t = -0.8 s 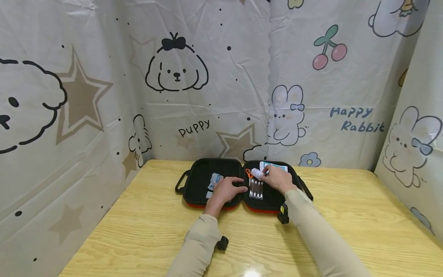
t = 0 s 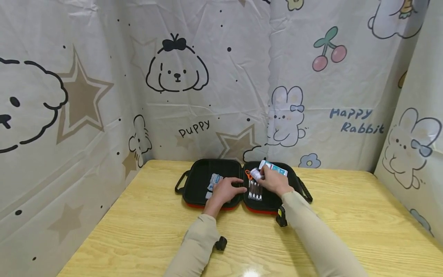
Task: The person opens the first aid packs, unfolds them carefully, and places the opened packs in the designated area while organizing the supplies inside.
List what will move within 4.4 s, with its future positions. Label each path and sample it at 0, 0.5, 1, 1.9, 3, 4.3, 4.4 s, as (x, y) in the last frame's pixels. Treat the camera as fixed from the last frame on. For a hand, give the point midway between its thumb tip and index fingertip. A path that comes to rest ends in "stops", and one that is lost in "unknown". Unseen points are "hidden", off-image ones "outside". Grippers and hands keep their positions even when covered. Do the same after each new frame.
white gauze bandage roll: (256, 175) (261, 173) (271, 177) (290, 189) (289, 198) (272, 199) (271, 199)
right hand: (259, 176) (265, 175) (276, 178) (296, 189) (295, 196) (278, 197) (279, 192)

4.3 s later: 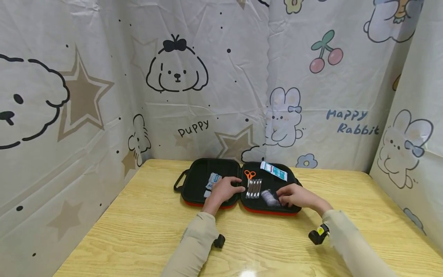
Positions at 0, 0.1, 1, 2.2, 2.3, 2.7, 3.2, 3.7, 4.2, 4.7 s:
white gauze bandage roll: (269, 198) (269, 197) (257, 198) stops
clear pack of cotton swabs: (254, 189) (254, 189) (254, 189) (250, 185) (249, 185) (248, 185) (249, 181) (263, 177) (274, 185) (281, 190)
right hand: (276, 195) (276, 191) (266, 185) (250, 181) (248, 181) (245, 182) (249, 177) (262, 174) (273, 181) (279, 185)

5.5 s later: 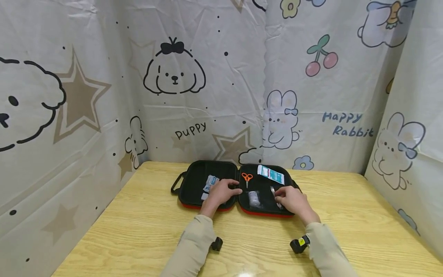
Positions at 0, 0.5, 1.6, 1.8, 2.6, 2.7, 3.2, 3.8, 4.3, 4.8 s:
clear pack of cotton swabs: (276, 197) (267, 198) (264, 201) stops
small orange-handled scissors: (247, 179) (247, 179) (247, 179) (247, 179) (247, 178) (246, 178) (245, 177) (247, 175) (248, 174) (256, 175)
right hand: (273, 195) (270, 191) (271, 180) (269, 177) (248, 177) (247, 177) (245, 183) (249, 180) (255, 176) (268, 174)

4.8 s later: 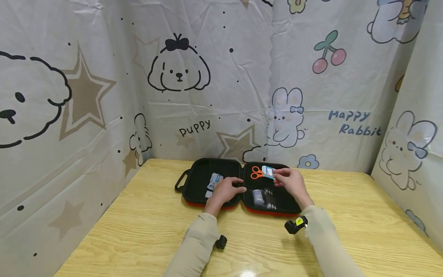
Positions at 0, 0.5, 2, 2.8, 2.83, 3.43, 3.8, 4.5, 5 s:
small orange-handled scissors: (260, 174) (275, 178) (277, 185) (261, 183) (261, 183) (254, 188) stops
right hand: (273, 172) (287, 173) (287, 187) (273, 182) (274, 182) (272, 182) (275, 180) (280, 175) (278, 175)

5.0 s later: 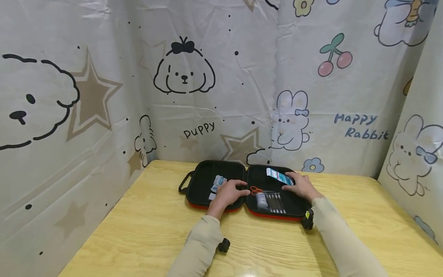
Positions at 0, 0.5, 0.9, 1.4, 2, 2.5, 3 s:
teal and white flat packet: (280, 177) (287, 168) (288, 173) (295, 179) (278, 182) (274, 182) (270, 181)
right hand: (282, 178) (289, 171) (294, 167) (299, 173) (282, 176) stops

